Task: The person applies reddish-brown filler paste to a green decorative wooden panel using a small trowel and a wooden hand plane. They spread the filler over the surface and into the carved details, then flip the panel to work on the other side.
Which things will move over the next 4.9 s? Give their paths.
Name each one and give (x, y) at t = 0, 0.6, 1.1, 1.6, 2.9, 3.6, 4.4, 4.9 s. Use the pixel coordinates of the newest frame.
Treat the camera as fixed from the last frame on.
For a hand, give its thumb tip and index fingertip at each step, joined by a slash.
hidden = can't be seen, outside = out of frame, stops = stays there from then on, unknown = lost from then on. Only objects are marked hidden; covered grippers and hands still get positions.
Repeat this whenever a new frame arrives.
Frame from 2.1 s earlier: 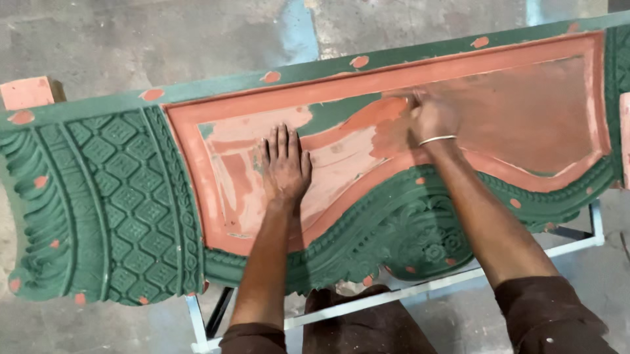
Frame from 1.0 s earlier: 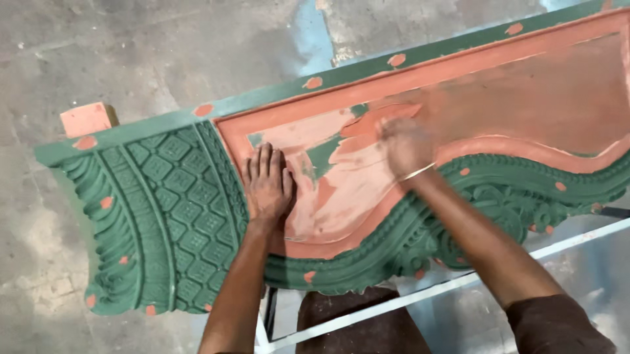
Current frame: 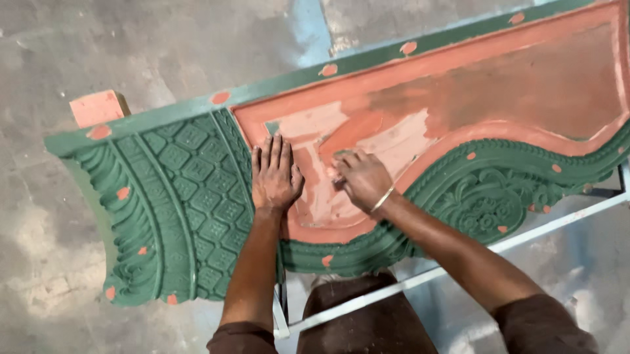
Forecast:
small flat putty scraper: (337, 165) (330, 169) (344, 180) (311, 198) (355, 207) (378, 182) (402, 170) (431, 131)
left hand: (294, 166)/(286, 141) (291, 169)/(285, 142) (292, 168)/(285, 141) (285, 168)/(281, 141) (288, 169)/(282, 143) (292, 170)/(285, 143) (300, 173)/(297, 149) (298, 168)/(292, 140)
right hand: (349, 180)/(344, 172) (333, 171)/(336, 167) (356, 192)/(349, 186) (316, 200)/(316, 197) (361, 210)/(355, 197) (380, 189)/(377, 171) (416, 180)/(402, 165) (435, 136)/(426, 123)

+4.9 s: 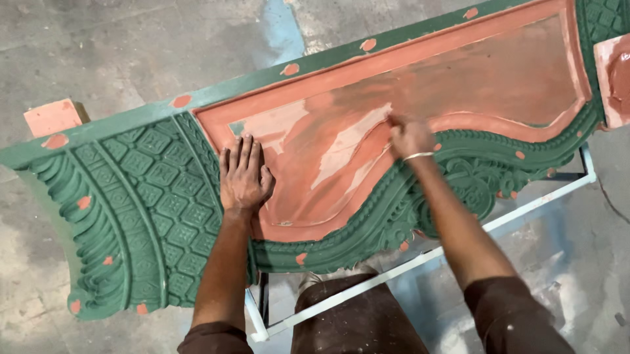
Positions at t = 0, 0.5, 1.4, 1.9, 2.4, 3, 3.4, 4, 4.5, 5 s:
small flat putty scraper: (394, 123) (369, 193) (495, 251) (550, 234) (621, 169) outside outside outside outside outside
square board holding filler paste: (615, 81) (615, 81) (615, 81) (615, 81) (615, 81) (615, 81) (623, 75) outside outside outside
left hand: (263, 165)/(255, 138) (278, 187)/(274, 176) (458, 301)/(447, 300) (492, 271)/(484, 271) (576, 198)/(563, 200) (597, 142)/(584, 139) (573, 128)/(576, 131) outside/(618, 112) outside outside
right hand: (397, 127)/(389, 115) (375, 201)/(367, 192) (508, 252)/(497, 234) (563, 239)/(549, 219) outside/(626, 159) outside outside outside outside outside

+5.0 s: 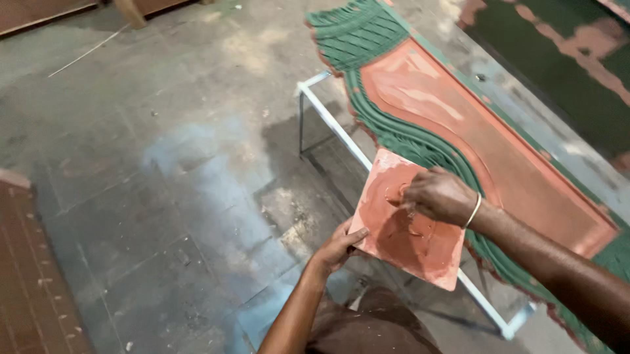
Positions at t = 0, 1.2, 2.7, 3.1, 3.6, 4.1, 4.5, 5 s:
small flat putty scraper: (404, 199) outside hidden outside outside outside outside outside
square board holding filler paste: (411, 218) outside outside outside outside outside outside outside
left hand: (367, 230)/(372, 215) (200, 30)/(202, 30) outside outside outside outside outside outside
right hand: (419, 210)/(408, 207) (227, 10)/outside outside outside outside outside outside outside

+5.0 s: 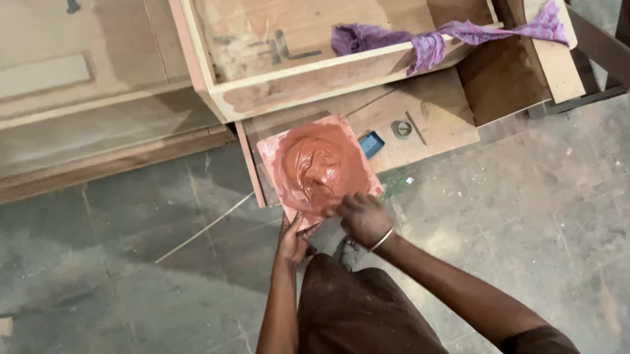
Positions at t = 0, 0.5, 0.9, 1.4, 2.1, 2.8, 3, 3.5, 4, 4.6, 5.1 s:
small flat putty scraper: (337, 207) (359, 167) (360, 171) (360, 171) hidden hidden hidden hidden hidden hidden hidden
square board holding filler paste: (319, 169) (308, 147) (340, 156) (340, 156) hidden hidden hidden hidden hidden hidden hidden
left hand: (300, 214)/(296, 199) (291, 195)/(291, 189) (305, 197)/(308, 197) (472, 335)/(469, 337) outside outside outside outside outside outside outside
right hand: (350, 224)/(341, 212) (366, 172)/(364, 165) (395, 212)/(391, 209) outside outside outside outside outside outside outside outside

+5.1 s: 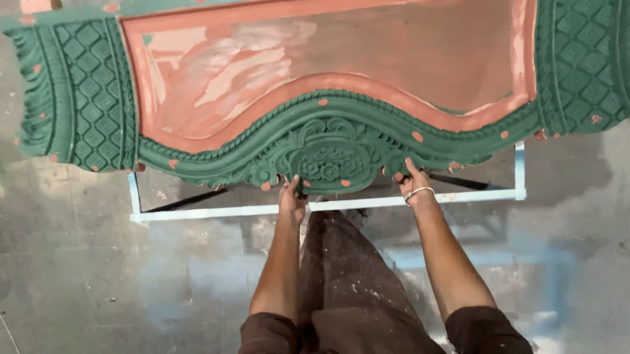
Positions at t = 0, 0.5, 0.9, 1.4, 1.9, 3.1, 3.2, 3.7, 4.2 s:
green carved wooden panel: (325, 84) (324, 93) (322, 85) (322, 85) (323, 85) (304, 23) (291, 6) outside (263, 35)
left hand: (296, 183)/(296, 180) (298, 183)/(295, 177) (297, 182)/(293, 176) (298, 177)/(295, 172) (298, 177)/(299, 173) (425, 106)/(426, 78) (468, 48)/outside outside (351, 3)/outside
right hand: (408, 162)/(408, 159) (402, 167)/(405, 161) (401, 164)/(400, 161) (403, 161)/(400, 157) (405, 157)/(404, 155) (448, 37)/(428, 40) (443, 2)/(420, 10) outside (576, 2)/outside

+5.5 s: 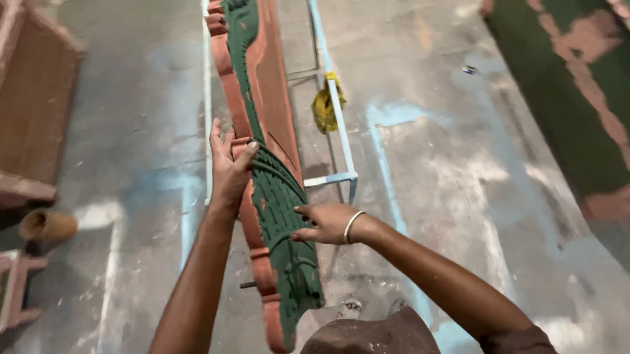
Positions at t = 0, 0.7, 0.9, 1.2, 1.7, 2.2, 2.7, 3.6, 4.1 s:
green carved wooden panel: (254, 88) (261, 34) (263, 25) (250, 26) outside outside (342, 96) (337, 109) (340, 124)
left hand: (254, 144)/(218, 117) (185, 129)/(187, 142) (207, 103)/(194, 131) (224, 146)/(184, 162) (254, 189)/(199, 211) (404, 172)/(363, 162) (447, 200)/(423, 190) (426, 220)/(408, 212) (419, 243)/(422, 242)
right hand: (294, 238)/(298, 207) (306, 134)/(286, 115) (284, 98)/(264, 84) (254, 16)/(240, 12) outside outside (407, 40)/(406, 65) (418, 59)/(425, 78) (409, 74)/(423, 94)

